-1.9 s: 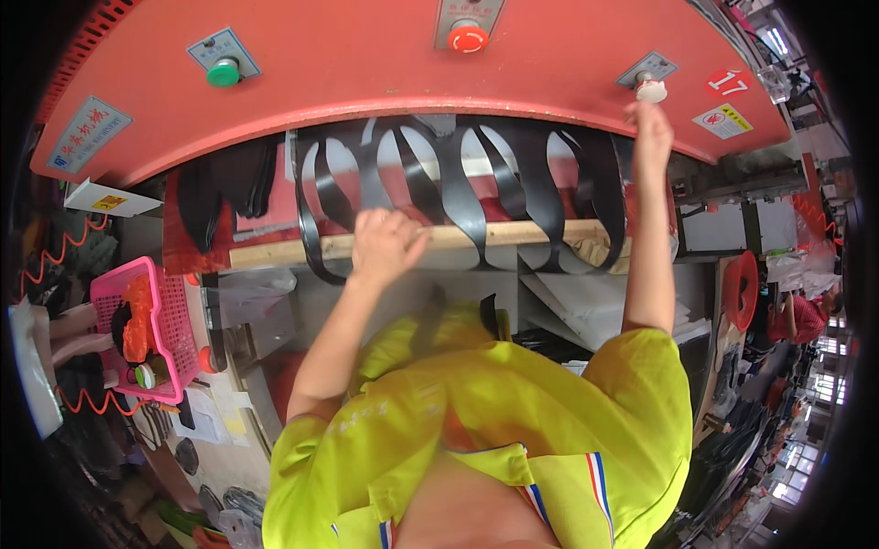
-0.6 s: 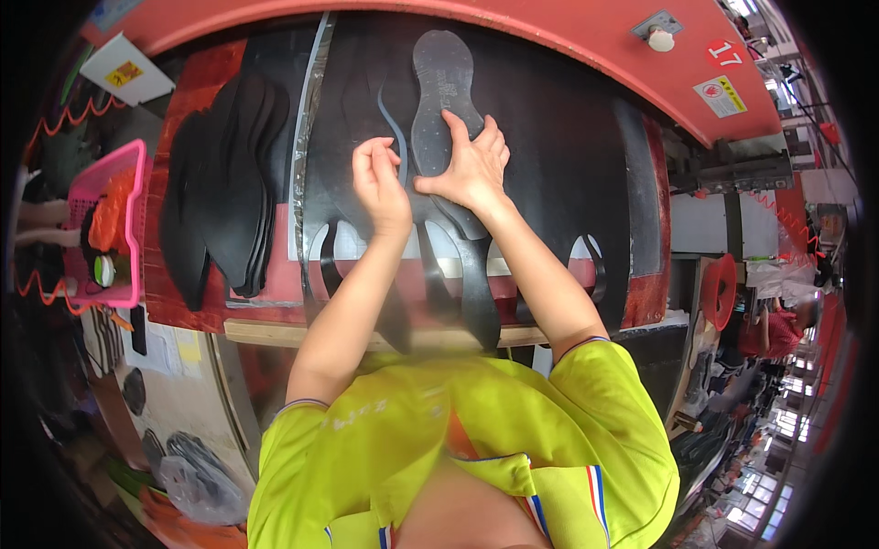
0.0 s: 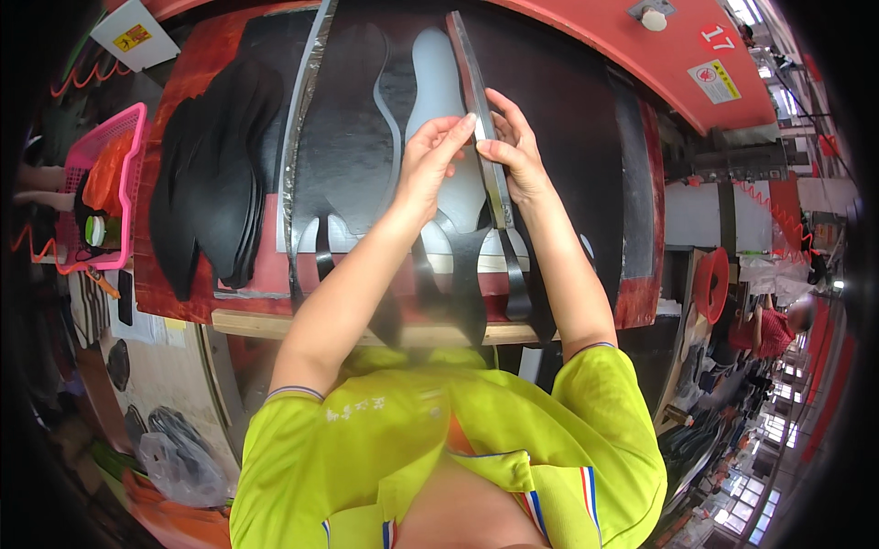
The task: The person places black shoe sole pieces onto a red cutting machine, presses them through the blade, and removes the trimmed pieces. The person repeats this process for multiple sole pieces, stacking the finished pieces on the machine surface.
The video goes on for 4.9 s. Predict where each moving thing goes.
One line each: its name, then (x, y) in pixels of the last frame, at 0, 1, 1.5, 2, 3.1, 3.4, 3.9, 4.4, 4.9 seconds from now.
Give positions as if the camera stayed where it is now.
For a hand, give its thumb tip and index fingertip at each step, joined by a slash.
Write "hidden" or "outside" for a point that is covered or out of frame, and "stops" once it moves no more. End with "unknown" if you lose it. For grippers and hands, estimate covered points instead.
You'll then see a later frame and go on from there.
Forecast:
sole-shaped metal cutting die: (481, 121) (491, 123) (522, 132) (517, 100) (524, 52) (525, 40) (511, 88) (555, 138) (569, 144)
red sliding press table with wooden edge: (405, 302) (405, 302) (405, 302) (405, 302) (450, 111) (438, 148) (417, 307) stops
black forked sole piece: hidden (458, 122) (426, 126) stops
left hand: (470, 127)/(464, 130) (455, 171)/(450, 170) (421, 188)/(397, 162) (436, 153)/(426, 133) (462, 80)/(456, 78) (463, 128)/(457, 125) (549, 160)/(532, 164) (546, 233)/(522, 209) (562, 233)/(558, 208)
right hand: (479, 147)/(485, 96) (499, 139)/(495, 92) (508, 170)/(526, 117) (509, 137)/(537, 88) (546, 108)/(556, 114) (552, 151)/(564, 157) (493, 149)/(519, 92) (563, 163)/(558, 116) (585, 156)/(566, 113)

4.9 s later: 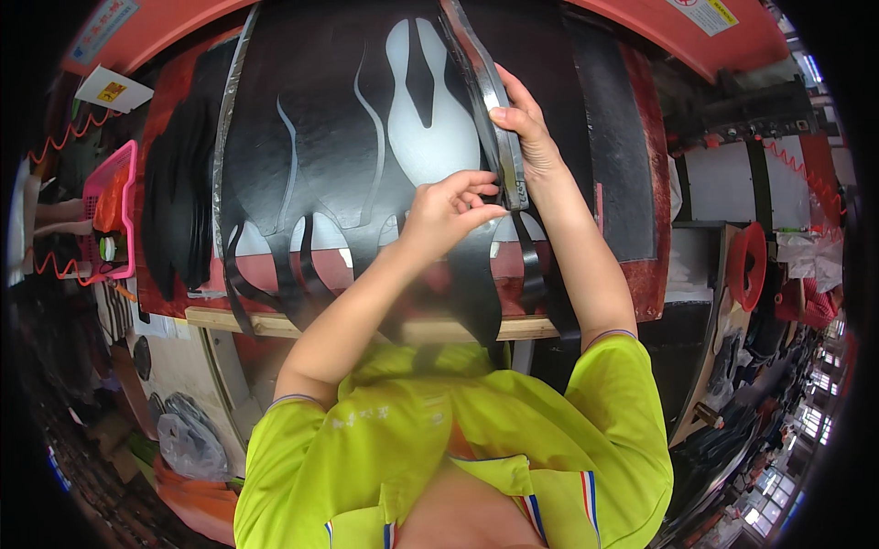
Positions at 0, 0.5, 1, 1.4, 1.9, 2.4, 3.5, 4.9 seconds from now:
sole-shaped metal cutting die: (492, 103) (507, 93) (517, 95) (526, 31) (526, 31) (526, 31) (586, 114) (622, 201)
red sliding press table with wooden edge: (398, 302) (398, 302) (398, 302) (405, 238) (418, 120) (432, 117) (392, 299) (392, 299)
black forked sole piece: (478, 124) (363, 126) (365, 139) stops
left hand: (495, 211)/(489, 182) (374, 208)/(374, 214) (379, 232)/(373, 248) (409, 223)/(408, 211) (422, 76)/(415, 76) (419, 88)/(410, 93) (574, 218)/(559, 190) (294, 255)/(288, 278)
right hand: (493, 111)/(484, 68) (505, 107)/(505, 65) (526, 112)/(551, 69) (610, 14)/(598, 13) (529, 3)/(527, 17) (497, 97)/(507, 99) (592, 136)/(569, 104) (594, 259)/(609, 244)

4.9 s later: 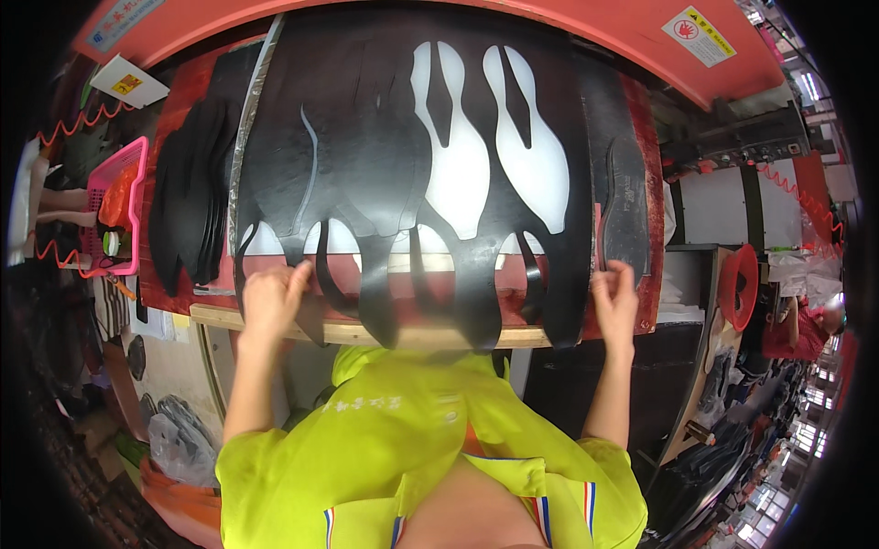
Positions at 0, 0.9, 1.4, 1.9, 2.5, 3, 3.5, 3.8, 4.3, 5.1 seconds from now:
large black material sheet: (419, 178) (406, 212) (418, 224) (418, 224) (418, 224) (418, 224) (418, 224) (418, 224) (388, 202) (345, 202)
black forked sole piece: (277, 165) (277, 165) (277, 165) (277, 165) (277, 165) (277, 165) (277, 165) (277, 165) (277, 165) (299, 248)
black forked sole piece: (336, 165) (336, 165) (336, 165) (336, 165) (336, 165) (336, 165) (336, 165) (336, 165) (336, 165) (293, 251)
black forked sole piece: (380, 158) (380, 158) (384, 227) (399, 207) (373, 202) (376, 209) (214, 130) (265, 128) (295, 81) (297, 249)
left hand: (308, 265)/(299, 288) (322, 343)/(305, 329) (394, 336)/(412, 298) (391, 341)/(419, 320) (374, 307)/(377, 269) (359, 303)/(387, 279) (137, 148)/(149, 129) (166, 144)/(184, 128) (152, 53)/(161, 41) (295, 312)/(299, 282)
right hand: (591, 280)/(606, 266) (513, 305)/(519, 270) (434, 293)/(448, 251) (428, 274)/(415, 233) (394, 305)/(398, 261) (411, 287)/(402, 269) (367, 312)/(362, 287) (320, 209)/(302, 180) (377, 192)/(374, 185) (324, 270)/(321, 278)

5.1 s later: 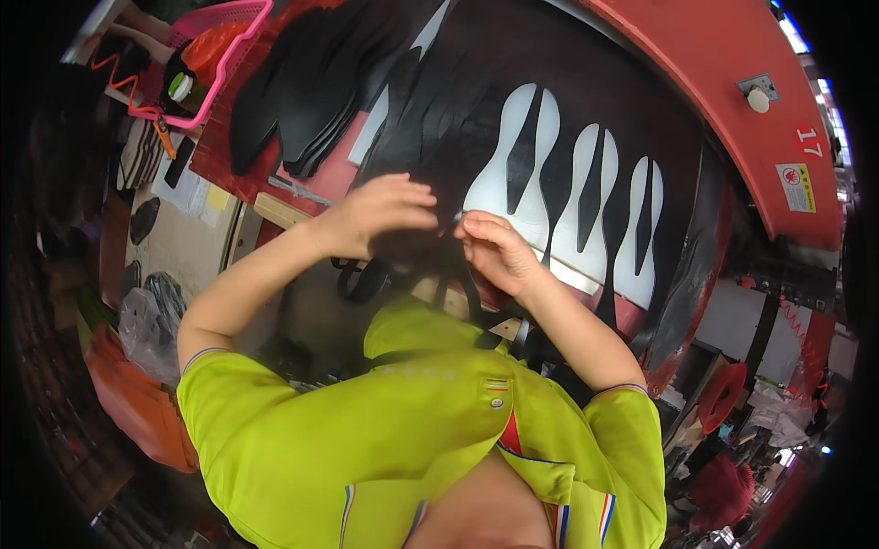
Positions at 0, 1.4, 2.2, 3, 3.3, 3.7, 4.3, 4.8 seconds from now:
sole-shaped metal cutting die: (683, 302) (683, 302) (683, 302) (683, 302) (683, 302) (683, 302) (680, 285) (701, 300)
large black material sheet: (522, 172) (496, 122) (561, 166) (562, 189) (566, 178) (628, 225) (620, 214) (547, 173)
black forked sole piece: (412, 185) (330, 80) stops
black forked sole piece: (416, 185) (341, 81) hidden hidden hidden hidden hidden hidden
black forked sole piece: (416, 185) (341, 81) hidden hidden hidden hidden hidden hidden
left hand: (403, 249)/(428, 221) (250, 137)/(249, 123) (338, 207)/(337, 191) (364, 86)/(361, 73) (348, 85)/(351, 65) (368, 85)/(359, 65) (359, 75)/(345, 59) (388, 98)/(376, 78)
right hand: (466, 222)/(457, 229) (450, 172)/(451, 165) (647, 298)/(673, 289) (624, 324)/(645, 316) (613, 328)/(636, 319) (606, 319)/(625, 310) (637, 297)/(678, 276) (689, 325)/(709, 295)

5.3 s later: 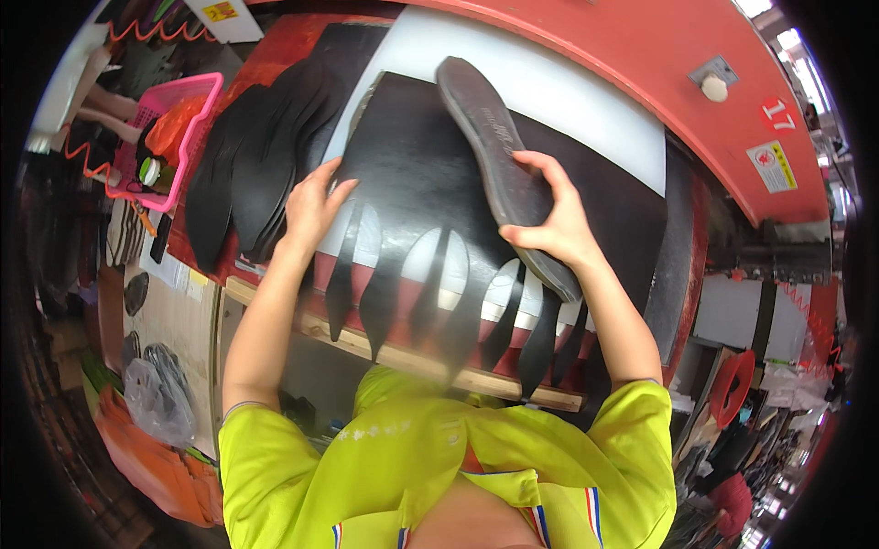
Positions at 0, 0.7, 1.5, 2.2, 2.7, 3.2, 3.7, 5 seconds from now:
sole-shaped metal cutting die: (504, 172) (462, 170) (466, 172) (457, 178) (453, 168) (437, 176) (459, 151) hidden
large black material sheet: (460, 213) (481, 251) (530, 254) stops
red sliding press table with wooden edge: (419, 329) (419, 329) (419, 329) (419, 329) (419, 329) (419, 329) (419, 329) (499, 150)
left hand: (353, 183)/(335, 159) (355, 115)/(349, 97) (377, 74)/(379, 65) (316, 98)/(314, 89) (389, 108)/(382, 86) (381, 112)/(366, 91) (383, 101)/(357, 72) (523, 138)/(513, 136)
right hand: (509, 234)/(515, 161) (605, 162)/(592, 150) (520, 264)/(538, 228) (525, 274)/(542, 234) (531, 289)/(549, 255) (534, 303)/(547, 269) (538, 262)/(549, 225) (626, 137)/(625, 143)

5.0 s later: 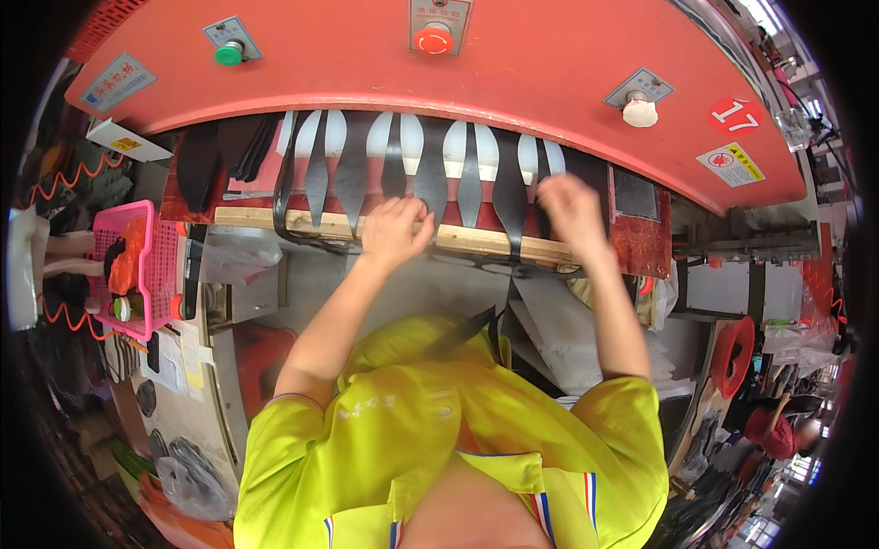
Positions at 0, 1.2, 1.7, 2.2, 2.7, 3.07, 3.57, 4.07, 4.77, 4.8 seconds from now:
sole-shaped metal cutting die: hidden (356, 215) (381, 264) (388, 247) (488, 283) (491, 300) (481, 281) (498, 252) (467, 132) (467, 132)
red sliding press table with wooden edge: (419, 217) (409, 406) (409, 406) (409, 406) (409, 406) (409, 406) (409, 406) (409, 406) (441, 242) (442, 240)
black forked sole piece: hidden hidden hidden (375, 266) (360, 302) (360, 300) (360, 300) (360, 300) hidden hidden
left hand: (428, 217)/(416, 219) (307, 276)/(320, 276) (336, 307)/(353, 295) (357, 309)/(356, 309) (322, 325)/(301, 310) (380, 259)/(370, 236) (375, 227)/(377, 210) (379, 244)/(378, 228) (464, 271)/(453, 264) (465, 264)/(453, 258)
right hand: (542, 188)/(544, 191) (379, 300)/(364, 230) (391, 330)/(362, 261) (401, 314)/(376, 250) (518, 352)/(510, 295) (567, 334)/(585, 274) (567, 359)/(588, 325) (567, 317)/(590, 282) (572, 209)/(572, 212) (544, 238)/(552, 238)

